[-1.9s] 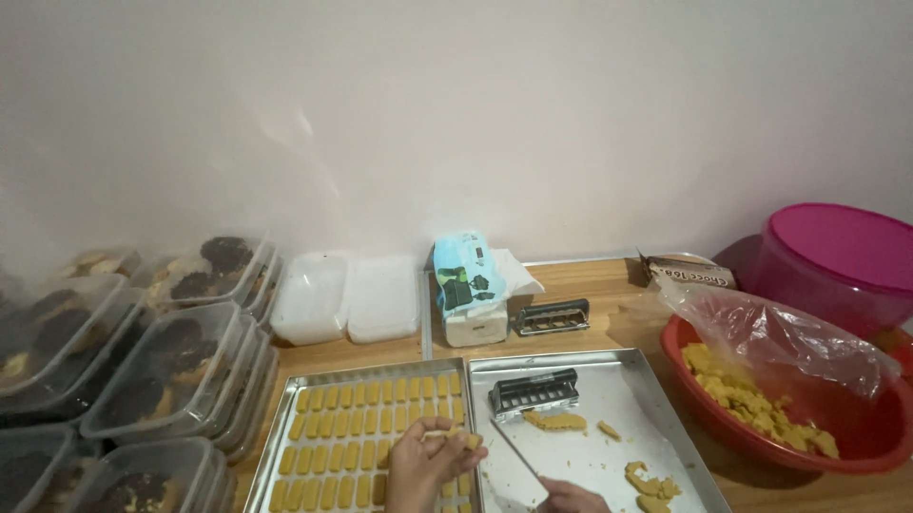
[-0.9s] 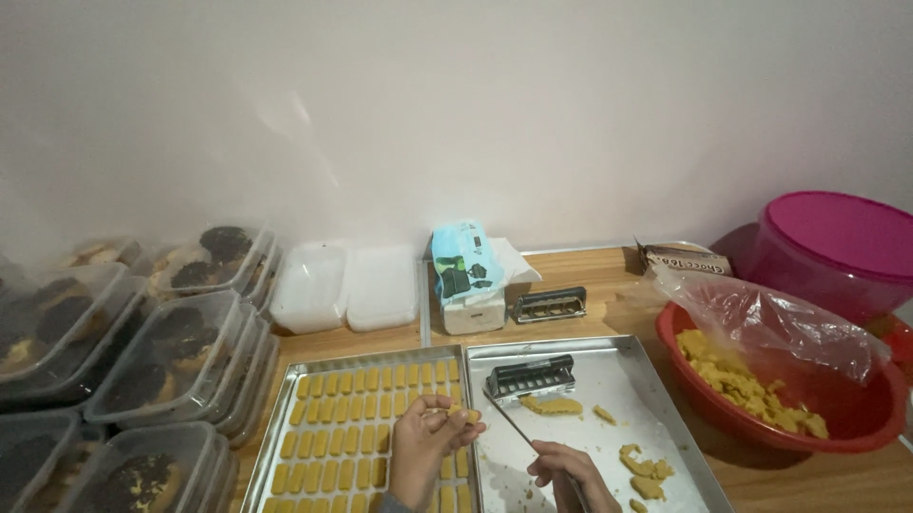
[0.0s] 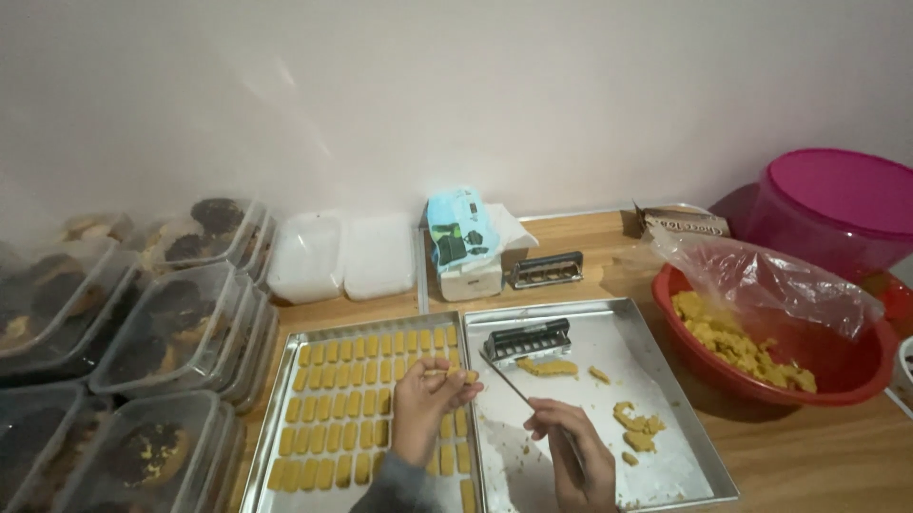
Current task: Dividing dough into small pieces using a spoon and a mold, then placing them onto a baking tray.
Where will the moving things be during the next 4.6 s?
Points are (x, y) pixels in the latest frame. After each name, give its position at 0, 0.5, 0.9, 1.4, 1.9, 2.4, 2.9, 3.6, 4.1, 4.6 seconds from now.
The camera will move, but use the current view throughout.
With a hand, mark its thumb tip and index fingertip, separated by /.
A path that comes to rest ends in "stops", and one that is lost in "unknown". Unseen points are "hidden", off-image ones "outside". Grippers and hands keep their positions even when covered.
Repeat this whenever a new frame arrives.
metal spoon: (526, 400) (516, 394) (516, 398) (518, 397) (520, 398) (520, 398) (517, 403) (518, 405) (550, 396) (513, 411)
right hand: (555, 428)/(535, 415) (536, 405)/(518, 398) (534, 406)/(519, 403) (536, 403)/(520, 399) (539, 404)/(522, 400) (540, 406)/(523, 401) (539, 414)/(524, 408) (536, 418)/(522, 412) (571, 405)/(553, 397) (530, 432)/(514, 423)

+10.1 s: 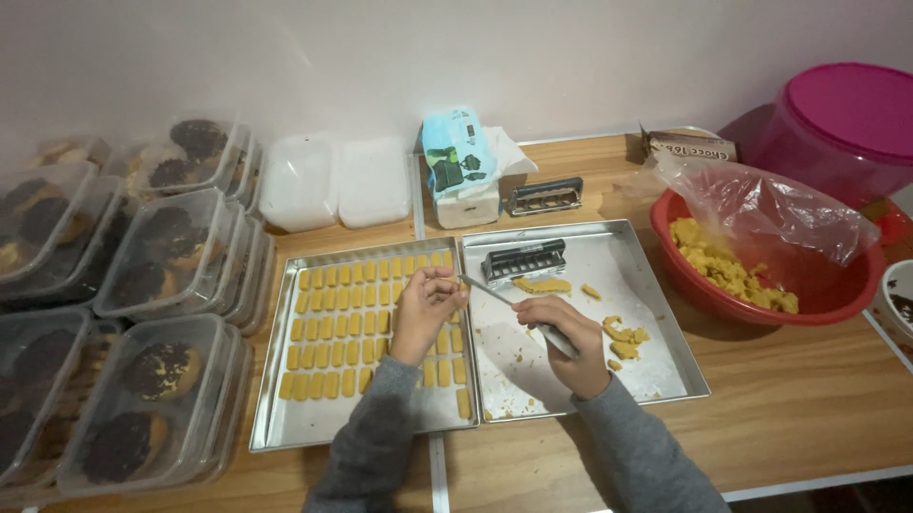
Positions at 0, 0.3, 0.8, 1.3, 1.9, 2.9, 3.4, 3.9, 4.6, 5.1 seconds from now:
metal spoon: (521, 309) (519, 309) (507, 319) (497, 325) (501, 318) (497, 321) (504, 320) (509, 313) (545, 301) (584, 280)
small rectangular dough piece: (462, 286) (462, 288) (452, 280) (457, 292) (452, 281) (458, 291) (459, 292) (454, 288) (418, 332) (440, 401)
left hand: (468, 294)/(449, 273) (468, 293)/(449, 271) (455, 288)/(452, 270) (458, 289)/(457, 272) (448, 286)/(450, 273) (461, 289)/(449, 277) (461, 290)/(448, 277) (457, 293)/(453, 278) (422, 328)/(419, 315) (443, 394)/(439, 391)
right hand: (533, 317)/(517, 319) (535, 321)/(515, 320) (523, 332)/(511, 328) (507, 344)/(496, 335) (511, 341)/(505, 330) (511, 341)/(498, 333) (520, 337)/(504, 330) (526, 331)/(512, 323) (560, 305)/(552, 304) (600, 289)/(598, 284)

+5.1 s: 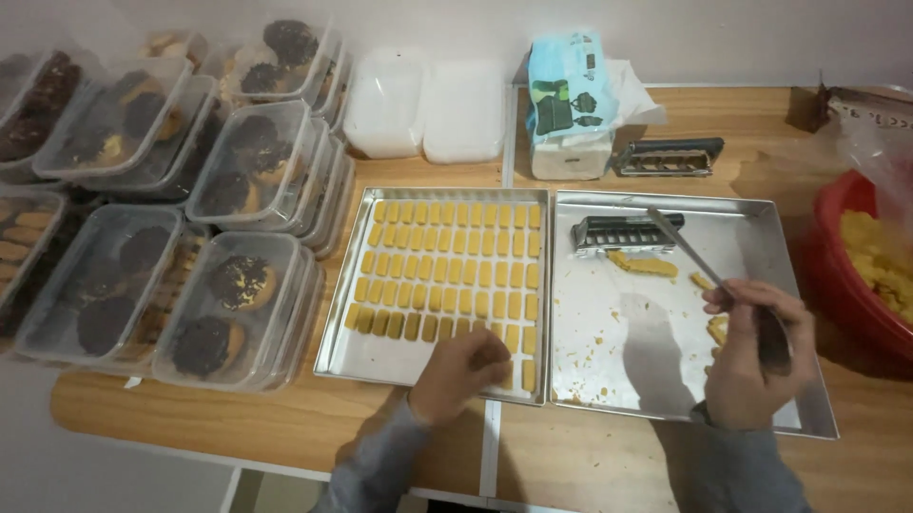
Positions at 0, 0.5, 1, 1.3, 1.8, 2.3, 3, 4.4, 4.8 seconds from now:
metal spoon: (720, 282) (727, 279) (731, 285) (736, 285) (737, 284) (692, 294) (680, 302) (718, 312) (738, 295)
left hand: (511, 368)/(507, 363) (511, 383)/(510, 370) (496, 378)/(507, 363) (501, 391)/(507, 360) (502, 386)/(507, 360) (490, 347)/(491, 326) (497, 386)/(502, 356) (514, 264)/(519, 254) (598, 310)/(595, 299)
right hand: (740, 297)/(740, 291) (747, 290)/(753, 286) (747, 293)/(750, 285) (752, 292)/(754, 287) (752, 292)/(755, 284) (712, 313)/(706, 316) (700, 323)/(686, 322) (669, 340)/(669, 331) (709, 315)/(702, 306)

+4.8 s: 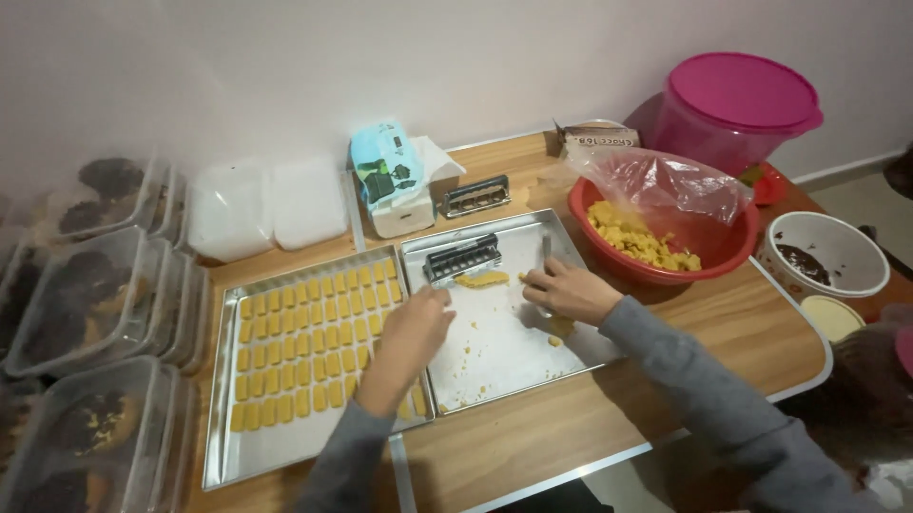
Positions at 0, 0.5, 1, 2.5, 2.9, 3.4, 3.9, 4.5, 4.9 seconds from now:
left hand: (453, 319)/(450, 313) (549, 367)/(547, 352) (661, 456)/(640, 439) (497, 335)/(497, 339) (470, 325)/(470, 331) (452, 318)/(452, 323) stops
right hand: (537, 297)/(530, 292) (550, 295)/(518, 276) (562, 288)/(538, 270) (640, 229)/(638, 219) (653, 245)/(645, 233) (599, 218)/(593, 174) (597, 229)/(605, 211) (649, 239)/(641, 237) (622, 243)/(628, 241)

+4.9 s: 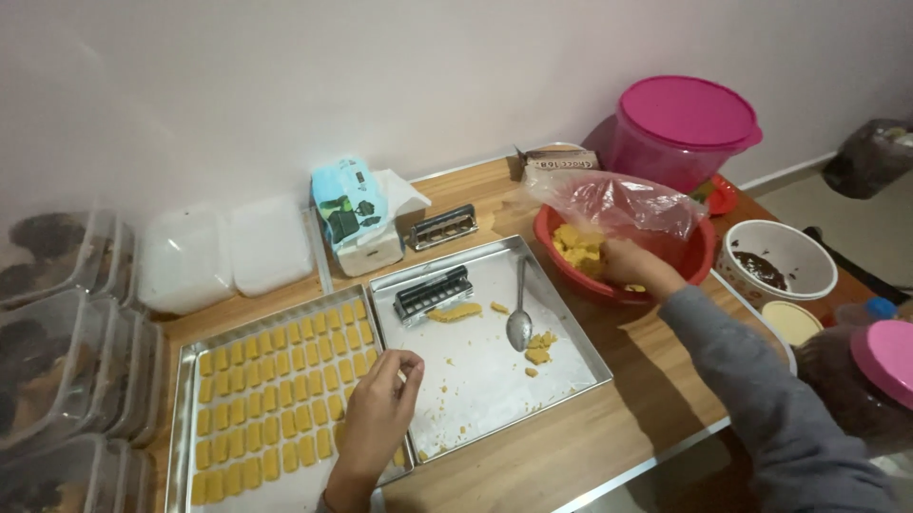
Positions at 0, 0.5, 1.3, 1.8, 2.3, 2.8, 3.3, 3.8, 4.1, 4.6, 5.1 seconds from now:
lump of yellow dough: (599, 261) (596, 259) (539, 348) (541, 344) (519, 347) (488, 336) (440, 320) (454, 364) (456, 359) (445, 372) (443, 367)
left hand: (420, 368)/(421, 370) (430, 374)/(430, 374) (439, 380)/(435, 378) (435, 378)/(432, 379) (480, 366)/(467, 328) (522, 341)/(503, 314) (457, 302)/(454, 314) (458, 353)/(458, 358) (465, 369)/(460, 352) (433, 383)/(439, 359) (449, 398)/(437, 358)
right hand: (592, 270)/(598, 266) (593, 279)/(578, 263) (526, 365)/(536, 347) (533, 350)/(535, 349) (516, 327)/(503, 330) (507, 310)/(475, 305) (494, 330)/(474, 309) (535, 357)/(537, 342) (544, 359)/(546, 349) (506, 354)/(499, 350) (452, 372)/(444, 346)

